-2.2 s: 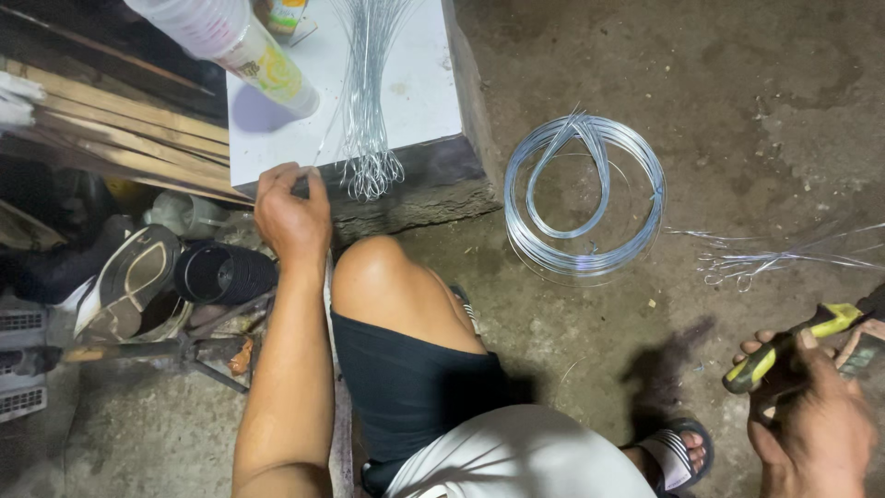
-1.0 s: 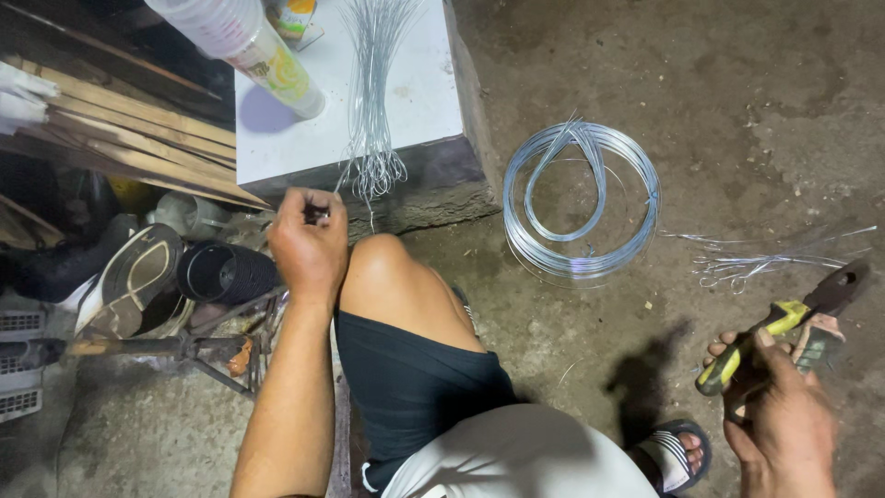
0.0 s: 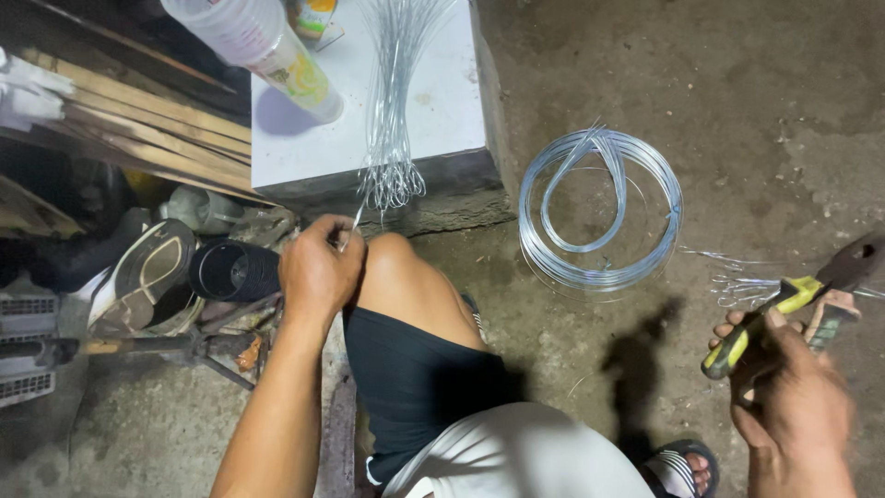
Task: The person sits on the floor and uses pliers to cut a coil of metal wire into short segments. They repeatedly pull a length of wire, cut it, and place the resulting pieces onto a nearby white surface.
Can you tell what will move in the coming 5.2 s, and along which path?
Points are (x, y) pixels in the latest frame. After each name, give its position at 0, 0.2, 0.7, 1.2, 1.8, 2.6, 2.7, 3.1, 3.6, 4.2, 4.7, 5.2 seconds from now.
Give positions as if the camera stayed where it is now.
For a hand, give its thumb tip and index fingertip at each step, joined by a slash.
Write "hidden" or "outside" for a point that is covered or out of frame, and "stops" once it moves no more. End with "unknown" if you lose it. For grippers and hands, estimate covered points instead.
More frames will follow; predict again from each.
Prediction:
pliers with yellow and pink-green handles: (816, 297) (786, 292) (746, 300) (688, 295) (664, 307) (665, 323) (667, 326) (669, 329) (662, 330) (662, 329) (666, 332) (670, 334)
thin looped wire piece: (376, 155) (372, 178) (329, 187) (342, 178) (547, 123) (762, 232) (757, 230) (761, 246) (752, 240) (741, 237) (780, 231) (823, 205)
left hand: (354, 234)/(349, 227) (351, 253)/(337, 247) (228, 299)/(221, 291) (255, 225)/(246, 220) (424, 201)/(431, 190) (624, 254)/(640, 241) (627, 259)/(639, 247) (631, 264)/(636, 255) (634, 260)/(639, 254) (628, 261)/(633, 268) (629, 261)/(638, 274) (625, 264)/(639, 279)
right hand: (778, 316)/(765, 314) (751, 315)/(744, 315) (713, 323)/(703, 322) (658, 333)/(652, 347) (640, 339)/(639, 344) (638, 352)/(637, 339) (643, 356)/(640, 343) (644, 359)/(643, 345) (639, 354)/(650, 352) (640, 358)/(647, 355) (637, 358)/(649, 346) (642, 355)/(652, 341)

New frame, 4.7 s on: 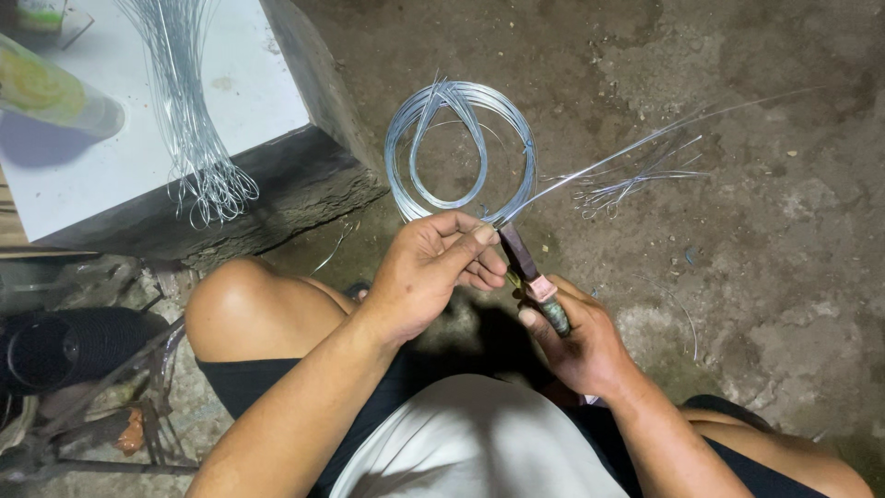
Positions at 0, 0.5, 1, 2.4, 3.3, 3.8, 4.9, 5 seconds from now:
pliers with yellow and pink-green handles: (536, 284) (540, 286) (534, 283) (537, 285) (582, 240) (595, 237) (570, 261) (579, 257)
thin looped wire piece: (595, 166) (618, 136) (615, 125) (604, 124) (562, 159) (539, 161) (611, 170) (583, 169)
left hand: (484, 233)/(496, 241) (481, 237)/(498, 247) (489, 248)/(483, 236) (492, 240)/(496, 238) (533, 259)/(538, 255) (531, 266)/(542, 261) (598, 185)/(580, 193) (578, 195)/(555, 191)
right hand: (521, 317)/(527, 302) (523, 314)/(528, 298) (521, 309)/(527, 290) (518, 311)/(525, 298) (542, 277)/(535, 277) (552, 278)/(550, 287) (556, 298)/(565, 298) (560, 295)/(570, 293)

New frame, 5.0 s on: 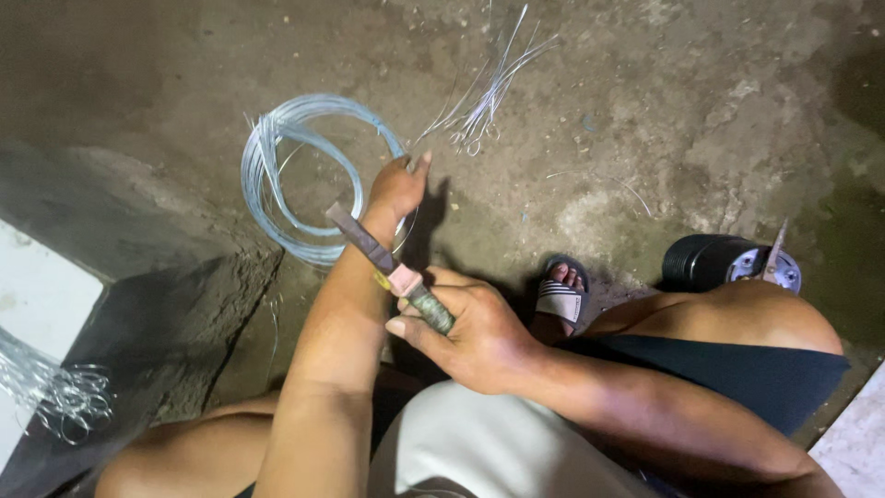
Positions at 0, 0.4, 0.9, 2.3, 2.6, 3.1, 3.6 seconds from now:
pliers with yellow and pink-green handles: (398, 277) (445, 202) (420, 224) (466, 183) (456, 187) (427, 200) (415, 284)
thin looped wire piece: (274, 329) (265, 318) (253, 305) (419, 232) (473, 168) (391, 232) (368, 180)
left hand: (428, 156)/(409, 162) (261, 296)/(246, 300) (276, 332)/(268, 324) (373, 272)/(372, 251) (380, 286)/(373, 264) (351, 282)/(349, 267) (291, 287)/(281, 275)
right hand: (399, 330)/(410, 318) (444, 256)/(440, 258) (418, 279)/(416, 282) (438, 248)/(424, 228) (430, 254)/(416, 233) (414, 264)/(396, 242) (420, 327)/(412, 311)

